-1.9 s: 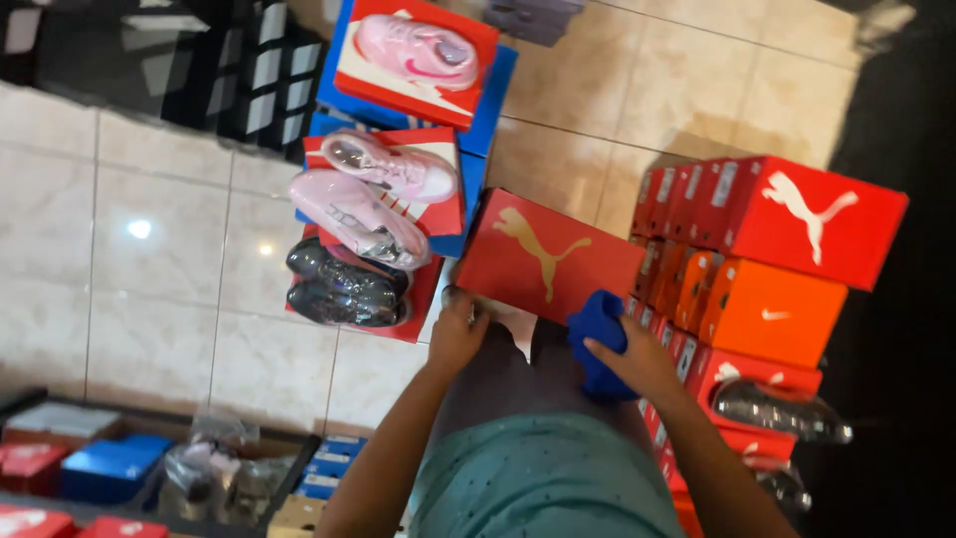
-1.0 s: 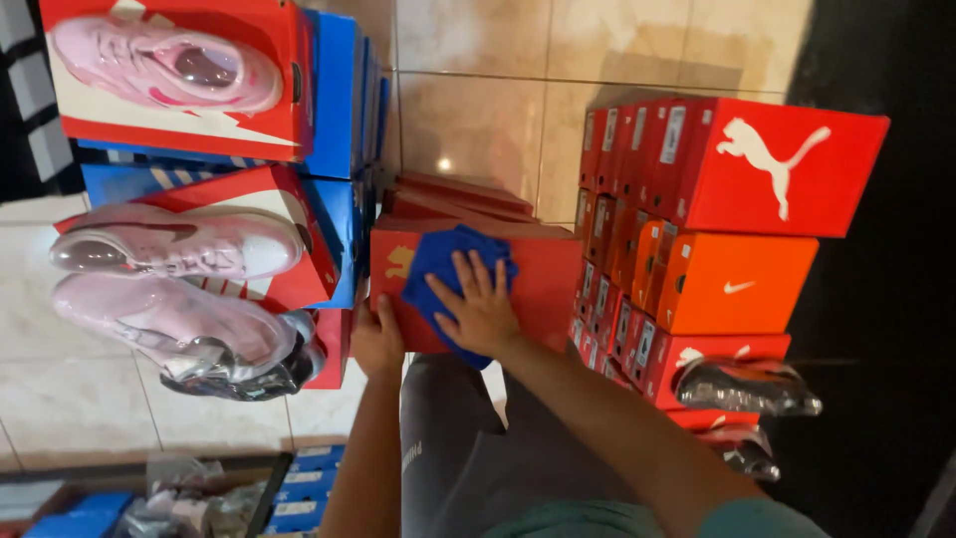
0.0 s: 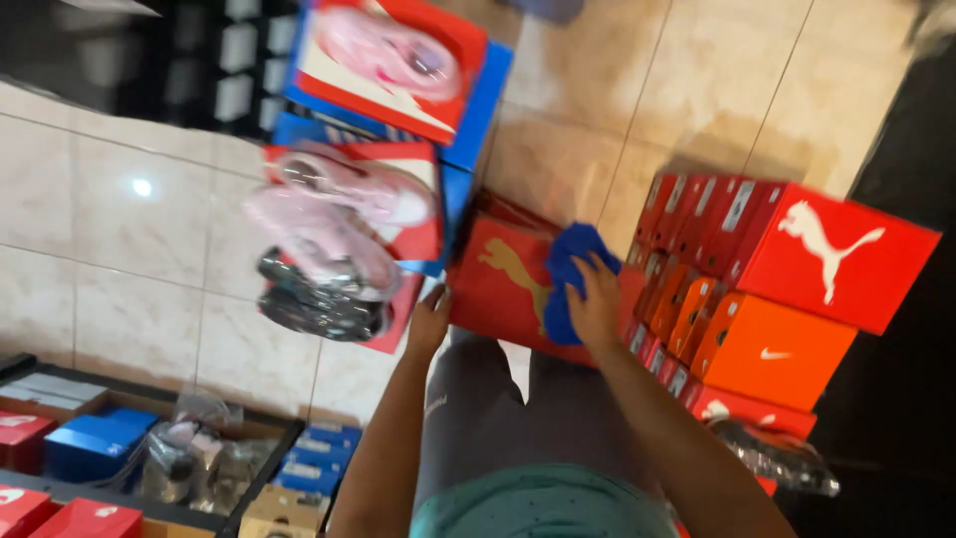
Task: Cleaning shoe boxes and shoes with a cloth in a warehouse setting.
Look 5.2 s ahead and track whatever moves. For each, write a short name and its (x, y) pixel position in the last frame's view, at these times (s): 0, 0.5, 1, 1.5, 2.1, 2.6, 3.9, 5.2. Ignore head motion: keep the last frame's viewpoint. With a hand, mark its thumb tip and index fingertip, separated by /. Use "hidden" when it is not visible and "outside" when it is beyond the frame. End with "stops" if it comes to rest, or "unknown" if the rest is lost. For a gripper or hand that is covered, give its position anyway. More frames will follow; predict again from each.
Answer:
blue cleaning cloth: (575, 278) (517, 337) (467, 468) outside outside outside outside outside
red Puma shoe box with gold logo: (535, 287) (505, 305) stops
pale pink sneaker in plastic wrap: (323, 242) (344, 257) (378, 481) outside outside outside outside outside
left hand: (446, 289)/(444, 284) (359, 242)/(337, 255) (468, 512)/(365, 446) outside outside outside outside (592, 474)/(614, 403)
right hand: (567, 284)/(573, 258) (537, 330)/(542, 289) (458, 480)/(475, 403) outside outside outside outside outside

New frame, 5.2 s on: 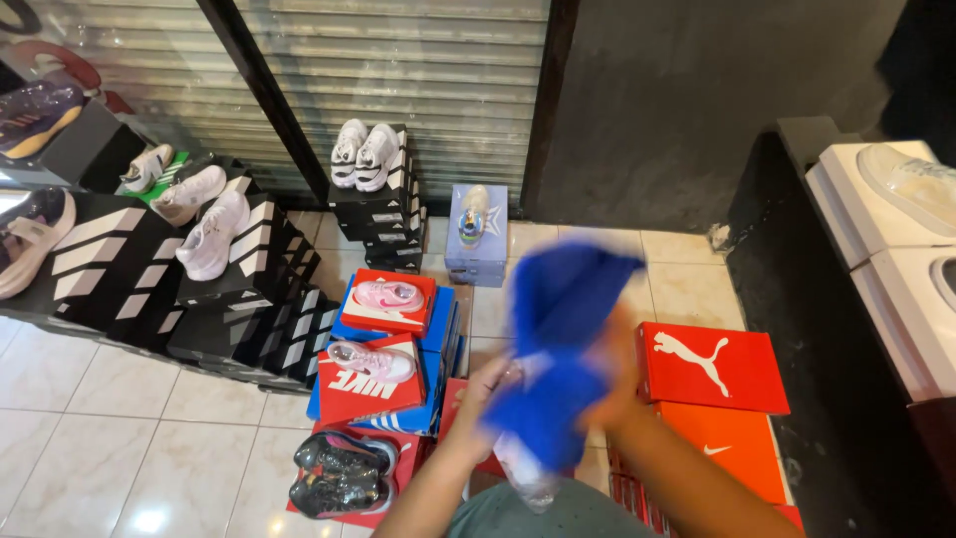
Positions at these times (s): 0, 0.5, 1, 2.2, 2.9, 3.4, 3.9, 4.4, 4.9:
blue cleaning cloth: (556, 347) (587, 316) (626, 293) (695, 444) (762, 486) (777, 467) (567, 404) (481, 356) (479, 340)
red Puma shoe box with gold logo: (463, 418) (463, 418) (463, 418) (463, 418) (463, 418) (463, 418) (490, 419) (521, 430) (510, 452)
pale pink sneaker in plastic wrap: (530, 426) (541, 413) (567, 368) (607, 388) (719, 406) (734, 439) stops
left hand: (512, 392)/(515, 352) (540, 380)/(539, 338) (558, 380)/(544, 330) (573, 318)/(578, 315) (663, 399)/(640, 392) (666, 445)/(650, 444) (468, 366)/(451, 356) (451, 385)/(440, 375) (453, 384)/(441, 390)
right hand: (566, 404)/(571, 331) (587, 343)/(601, 279) (577, 354)/(604, 307) (655, 388)/(685, 353) (738, 446)/(751, 449) (754, 440)/(754, 443) (556, 437)/(571, 398) (472, 379)/(483, 340) (475, 345)/(471, 337)

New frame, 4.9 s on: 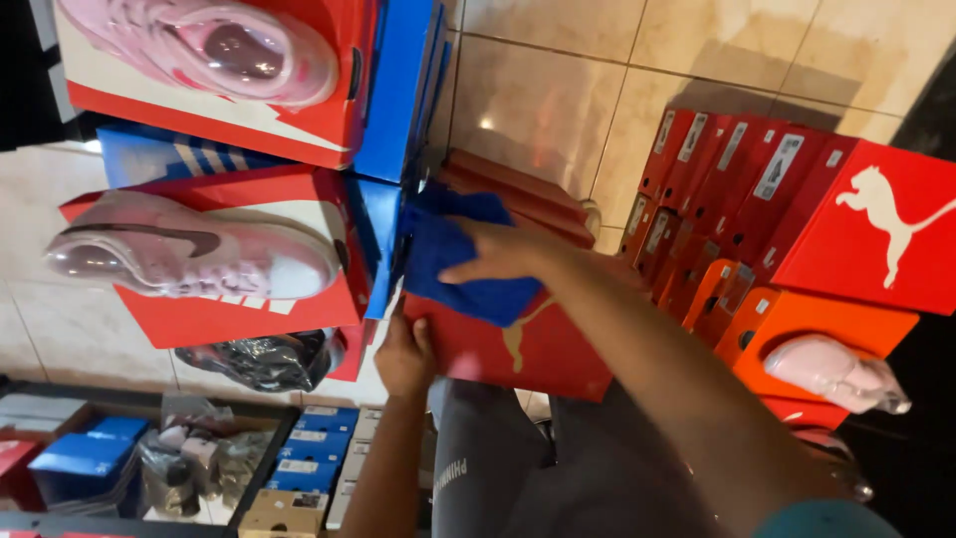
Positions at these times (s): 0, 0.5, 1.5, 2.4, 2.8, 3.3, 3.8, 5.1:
blue cleaning cloth: (463, 257) (563, 280) (526, 290) (591, 322) (623, 343) (591, 412) (487, 386) (392, 384)
red Puma shoe box with gold logo: (515, 326) (510, 329) (506, 329) (506, 338) (499, 324) (512, 339) (545, 330) (547, 346)
left hand: (425, 320)/(408, 313) (421, 323)/(405, 305) (421, 325)/(400, 322) (410, 328)/(406, 305) (422, 323)/(405, 310) (440, 325)/(408, 315) (461, 329)/(429, 324) (405, 418)/(397, 399)
right hand: (455, 290)/(450, 231) (551, 312)/(544, 255) (527, 351)/(534, 281) (524, 361)/(583, 310) (582, 372)/(636, 352) (593, 410)/(589, 400) (512, 369)/(493, 341) (553, 410)/(581, 383)

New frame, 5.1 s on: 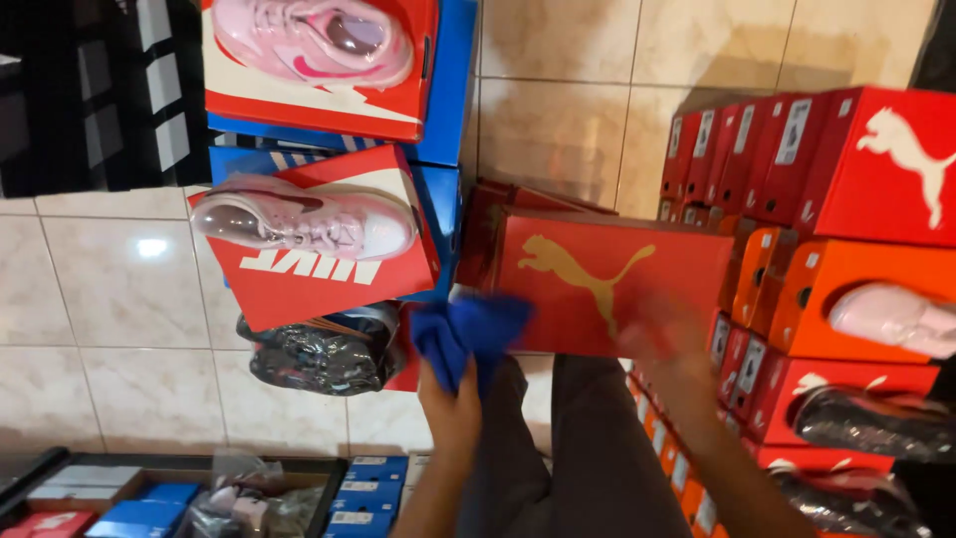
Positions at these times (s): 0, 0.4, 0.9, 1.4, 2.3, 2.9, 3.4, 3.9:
blue cleaning cloth: (463, 336) (493, 224) (495, 232) (486, 315) (699, 108) (659, 107) (690, 120) (701, 105)
red Puma shoe box with gold logo: (609, 284) (601, 289) (600, 284) (608, 286) (596, 215) (597, 208) (585, 220) (600, 219)
left hand: (478, 368)/(468, 352) (502, 222)/(487, 232) (506, 222)/(479, 240) (488, 307)/(469, 322) (734, 156)/(723, 119) (685, 168)/(676, 127) (711, 174)/(696, 145) (731, 153)/(717, 117)
right hand: (623, 346)/(648, 315) (643, 290)/(710, 236) (649, 284)/(711, 228) (673, 282)/(739, 232) (734, 184)/(728, 155) (744, 176)/(720, 148) (748, 168)/(711, 152) (750, 168)/(731, 147)

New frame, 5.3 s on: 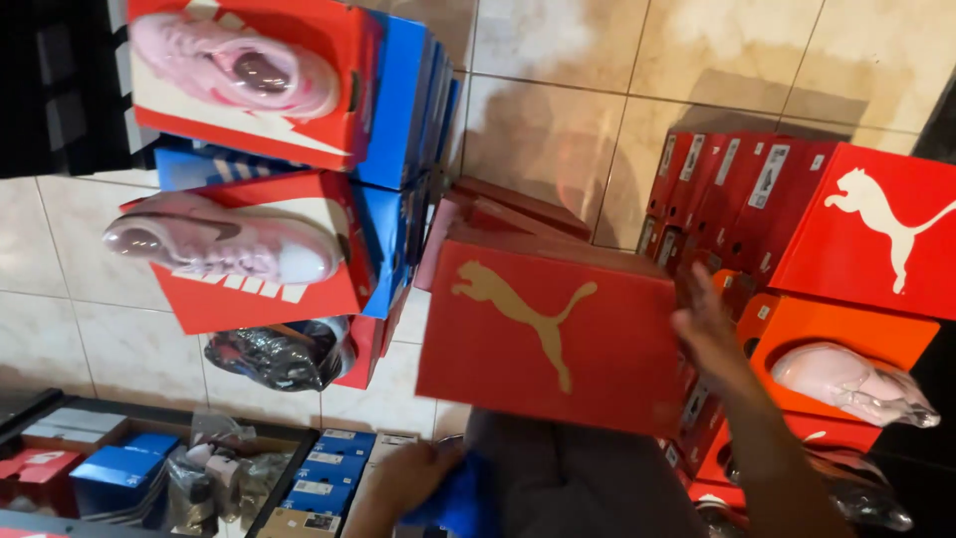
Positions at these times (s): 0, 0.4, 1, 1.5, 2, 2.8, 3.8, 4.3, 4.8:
blue cleaning cloth: (460, 498) (470, 367) (539, 312) (703, 122) (658, 165) (661, 148) (572, 295) (547, 286) (513, 269)
red Puma shoe box with gold logo: (550, 336) (545, 328) (699, 180) (805, 48) (724, 116) (744, 105) stops
red Puma shoe box with gold logo: (442, 239) (442, 239) (442, 239) (442, 239) (442, 239) (442, 239) (532, 255) (486, 252) (484, 238)
left hand: (455, 449)/(441, 465) (453, 331)/(426, 304) (499, 265)/(487, 255) (697, 88)/(686, 101) (660, 134)/(649, 141) (659, 122)/(639, 144) (470, 285)/(462, 275) (461, 277)/(458, 271) (451, 291)/(448, 269)
right hand: (679, 316)/(682, 266) (620, 339)/(631, 311) (854, 176)/(855, 137) (874, 62)/(881, 39) (773, 131)/(777, 116) (776, 114)/(782, 103) (542, 328)/(539, 291) (524, 323)/(511, 291) (497, 305)/(481, 271)

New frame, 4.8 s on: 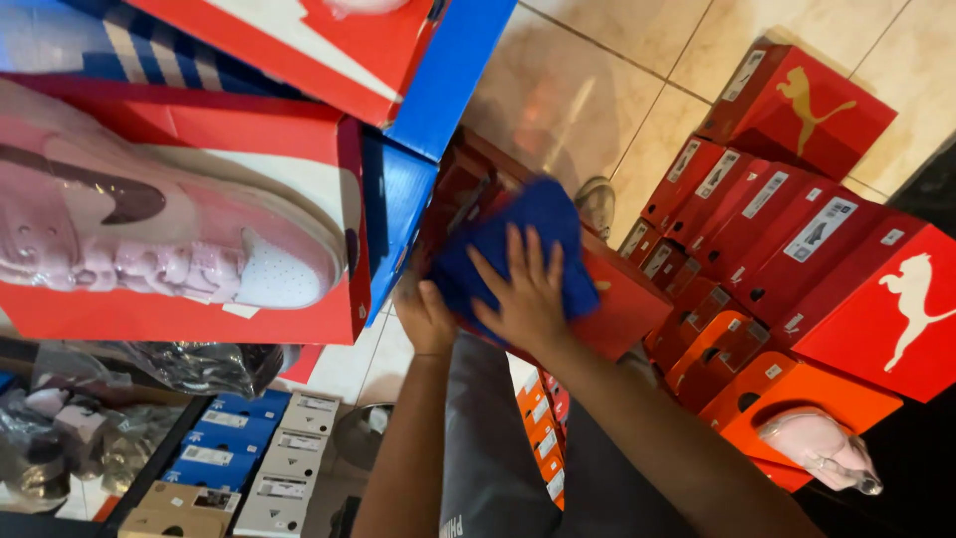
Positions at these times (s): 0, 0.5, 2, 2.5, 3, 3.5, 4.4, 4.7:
blue cleaning cloth: (511, 262) (505, 228) (546, 306) (554, 315) (640, 337) (667, 309) (489, 213) (443, 287)
red Puma shoe box with gold logo: (553, 276) (528, 312) (542, 287) (503, 262) (486, 263) (508, 244) (566, 275) (553, 279)
left hand: (428, 279)/(428, 242) (473, 272)/(439, 253) (470, 252)/(454, 238) (453, 246)/(433, 242) (478, 260)/(442, 252) (486, 257)/(450, 248) (491, 231)/(476, 207) (443, 294)/(429, 277)
right hand: (476, 298)/(470, 254) (496, 244)/(528, 224) (490, 353)/(505, 292) (490, 355)/(529, 299) (630, 328)/(644, 311) (645, 297)/(678, 297) (563, 304)/(651, 258) (553, 311)/(637, 267)

